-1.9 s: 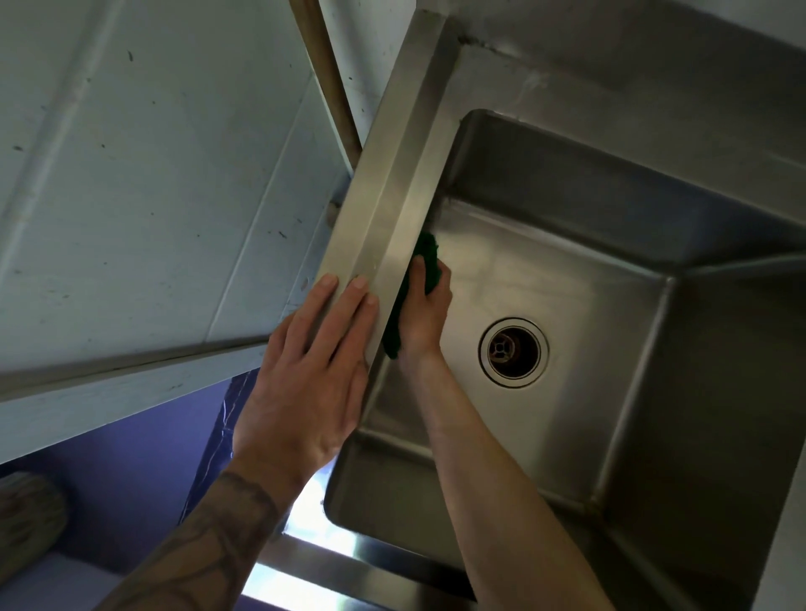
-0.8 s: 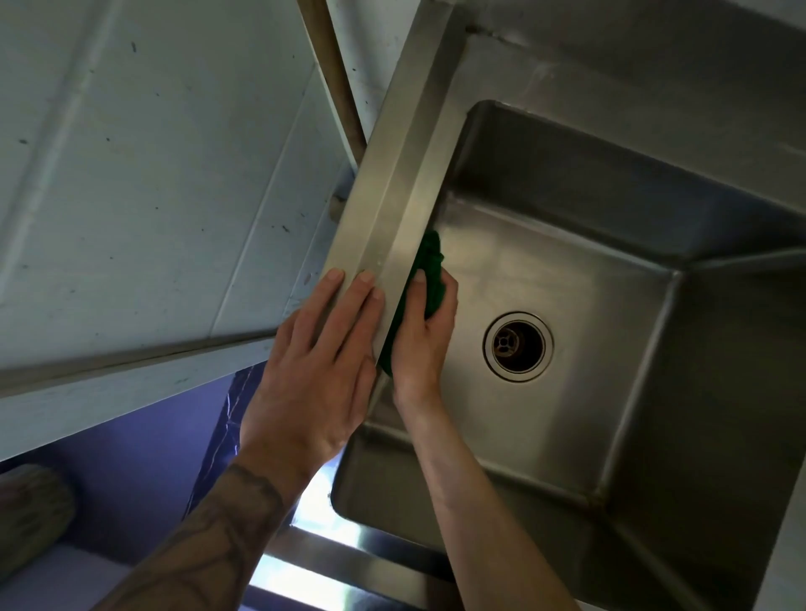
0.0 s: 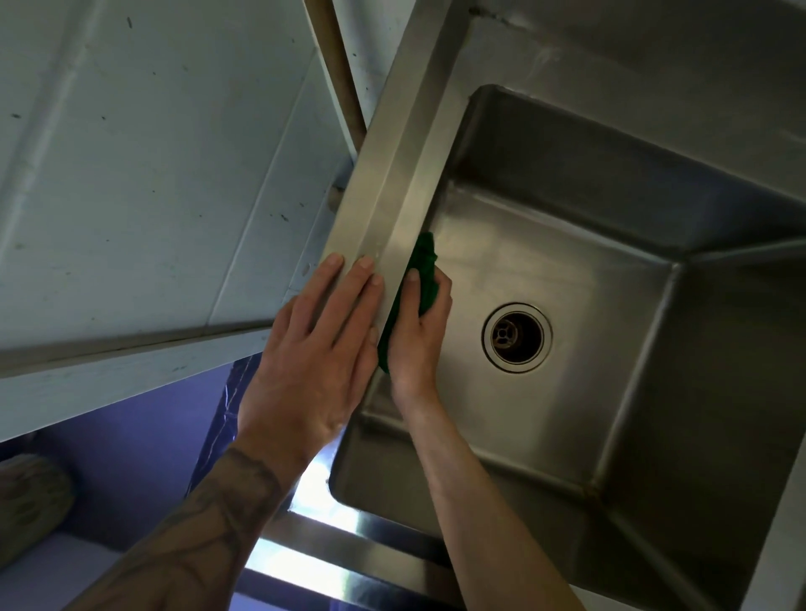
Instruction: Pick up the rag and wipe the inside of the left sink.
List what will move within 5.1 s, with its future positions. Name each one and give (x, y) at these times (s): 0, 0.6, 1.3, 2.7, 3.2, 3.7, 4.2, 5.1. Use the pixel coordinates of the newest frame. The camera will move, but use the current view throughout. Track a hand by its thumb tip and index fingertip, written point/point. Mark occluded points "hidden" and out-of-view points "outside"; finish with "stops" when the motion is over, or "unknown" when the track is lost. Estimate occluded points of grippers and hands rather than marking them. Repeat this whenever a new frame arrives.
dark green rag: (409, 297) (401, 317) (392, 335) (377, 434) (396, 465) (427, 469) (447, 466) (497, 486)
left hand: (367, 327)/(361, 272) (367, 324)/(362, 272) (364, 323)/(361, 272) (311, 487)/(285, 428) (320, 478)/(276, 433) (327, 478)/(276, 432) (325, 483)/(280, 435) (418, 527)/(363, 500)
right hand: (411, 274)/(411, 265) (406, 285)/(404, 279) (399, 303)/(399, 296) (359, 416)/(359, 402) (370, 467)/(363, 452) (413, 475)/(407, 462) (428, 462)/(429, 465) (478, 479)/(472, 471)

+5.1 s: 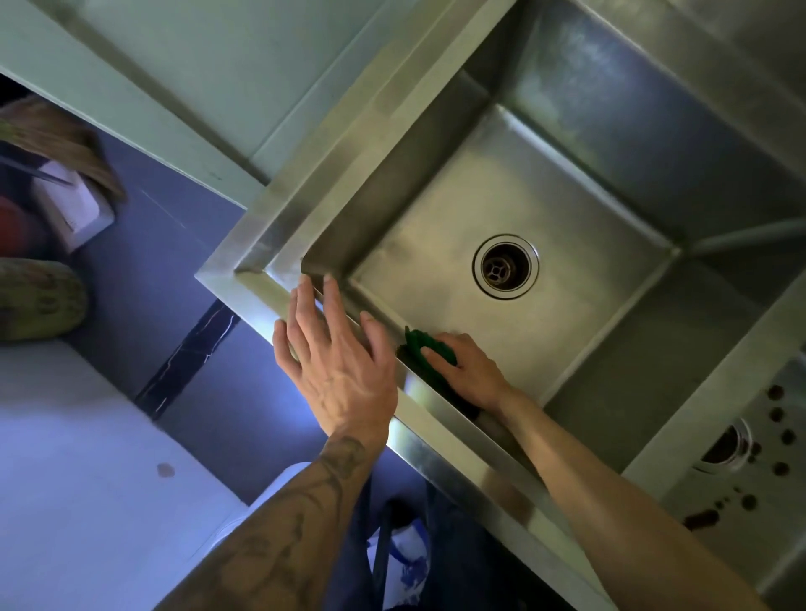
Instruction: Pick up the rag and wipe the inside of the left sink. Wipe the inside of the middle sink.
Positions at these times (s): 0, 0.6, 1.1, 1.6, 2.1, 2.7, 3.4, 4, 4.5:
dark green rag: (437, 365) (429, 361) (436, 368) (449, 375) (455, 382) (479, 403) (477, 400) (481, 336) (560, 390)
left hand: (356, 318)/(321, 284) (355, 316)/(330, 281) (357, 318)/(335, 283) (357, 320)/(334, 287) (359, 319)/(334, 286) (358, 319)/(333, 288) (361, 318)/(333, 286) (456, 320)/(457, 298) (579, 367)/(559, 343)
right hand: (423, 349)/(421, 350) (418, 354)/(414, 350) (425, 359)/(420, 350) (438, 363)/(431, 362) (438, 368)/(438, 371) (466, 390)/(463, 389) (474, 385)/(479, 396) (485, 293)/(482, 293) (699, 408)/(684, 393)

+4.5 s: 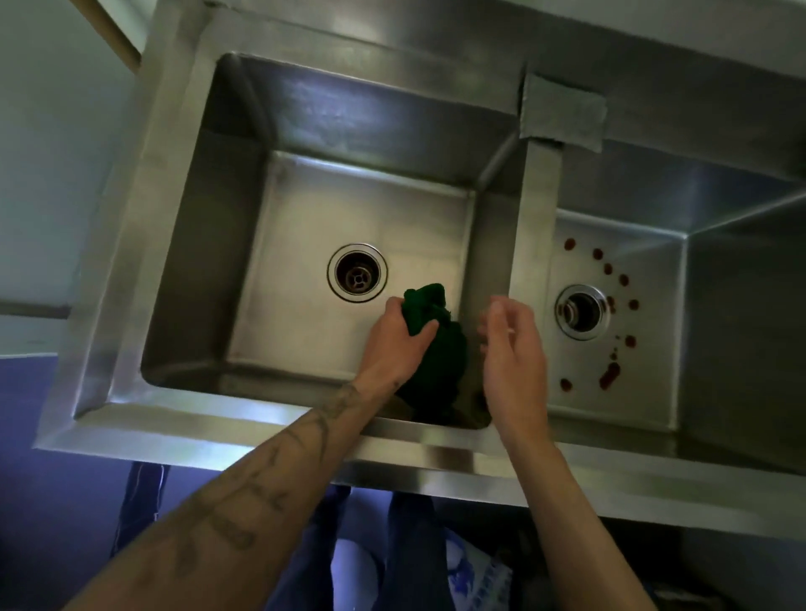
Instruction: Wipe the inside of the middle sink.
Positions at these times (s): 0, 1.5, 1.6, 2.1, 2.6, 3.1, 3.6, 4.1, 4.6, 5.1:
dark green rag: (433, 345) (480, 311) (481, 303) (469, 310) (465, 312) (485, 278) (491, 254) (478, 273) (472, 281) (479, 264)
left hand: (434, 319)/(414, 310) (484, 294)/(481, 299) (485, 290)/(481, 291) (476, 296)/(467, 297) (471, 290)/(464, 296) (490, 256)/(482, 264) (494, 245)/(488, 245) (483, 251)/(476, 260) (479, 242)/(468, 257) (483, 232)/(472, 245)
right hand: (496, 302)/(484, 297) (523, 290)/(539, 273) stops

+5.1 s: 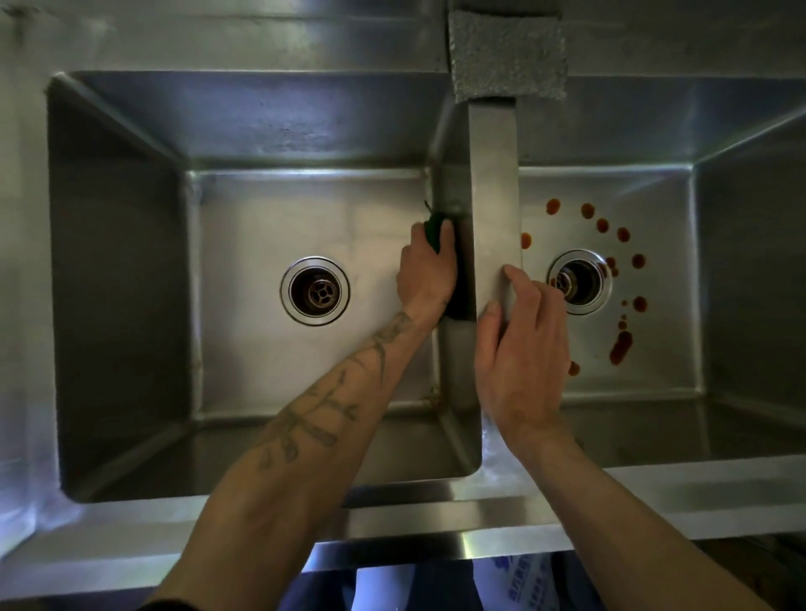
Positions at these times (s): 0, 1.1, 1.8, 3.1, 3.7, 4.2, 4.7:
dark green rag: (447, 259) (448, 158) (453, 167) (453, 379) (619, 347) (568, 222) (521, 228)
left hand: (444, 222)/(436, 237) (443, 129)/(438, 137) (453, 147)/(455, 156) (452, 337)/(453, 346) (625, 291)/(630, 313) (527, 238)/(499, 201) (523, 232)/(488, 194)
right hand: (492, 303)/(512, 273) (493, 302)/(512, 272) (494, 302)/(512, 272) (500, 305)/(510, 272) (610, 327)/(632, 283) (578, 202)/(590, 175) (505, 214)/(519, 181)

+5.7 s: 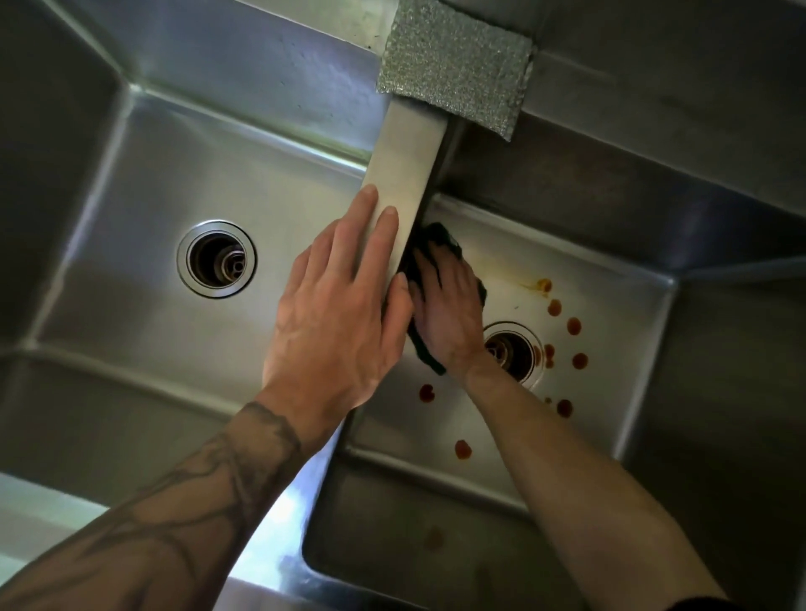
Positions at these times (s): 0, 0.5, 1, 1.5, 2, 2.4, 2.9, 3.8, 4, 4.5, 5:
dark green rag: (441, 292) (444, 324) (471, 313) (489, 278) (452, 307) (452, 324) (442, 334) (421, 349) (427, 410) (442, 397) (450, 374)
left hand: (395, 272)/(379, 214) (394, 271)/(378, 213) (393, 271)/(382, 215) (394, 271)/(381, 216) (395, 269)/(382, 217) (391, 276)/(379, 217) (368, 334)/(361, 269) stops
right hand: (418, 281)/(426, 253) (422, 313)/(424, 283) (449, 299)/(453, 270) (478, 259)/(492, 236) (433, 290)/(449, 266) (436, 307)/(448, 280) (422, 314)/(440, 289) (395, 334)/(412, 305) (399, 415)/(393, 381) (417, 390)/(420, 353) (430, 358)/(438, 329)

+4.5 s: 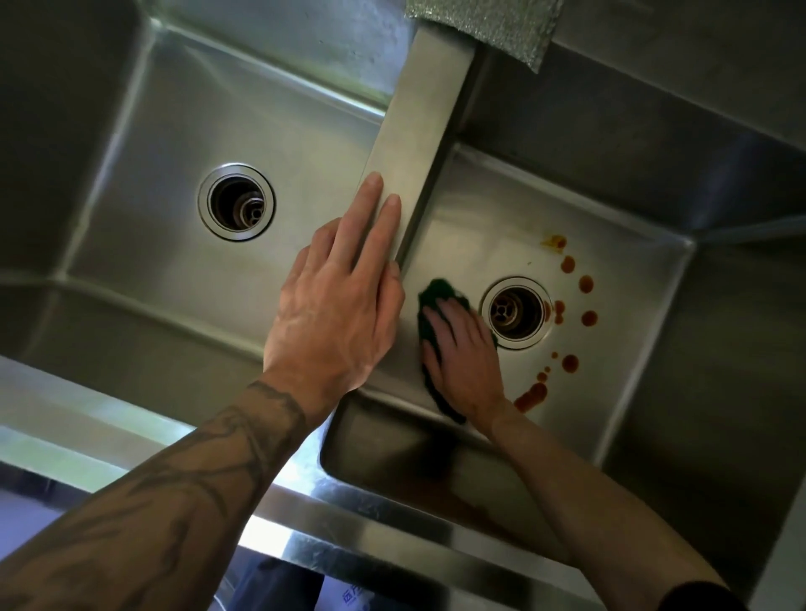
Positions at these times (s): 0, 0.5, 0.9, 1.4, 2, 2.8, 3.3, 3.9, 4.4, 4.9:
dark green rag: (452, 345) (460, 323) (442, 324) (459, 349) (456, 340) (478, 367) (485, 364) (505, 382) (561, 385) (580, 383)
right hand: (428, 338)/(432, 303) (442, 307)/(451, 280) (423, 311)/(432, 282) (436, 340)/(440, 308) (437, 330)/(444, 301) (457, 359)/(457, 327) (463, 357)/(463, 327) (488, 388)/(484, 357) (539, 375)/(554, 344) (572, 366)/(599, 349)

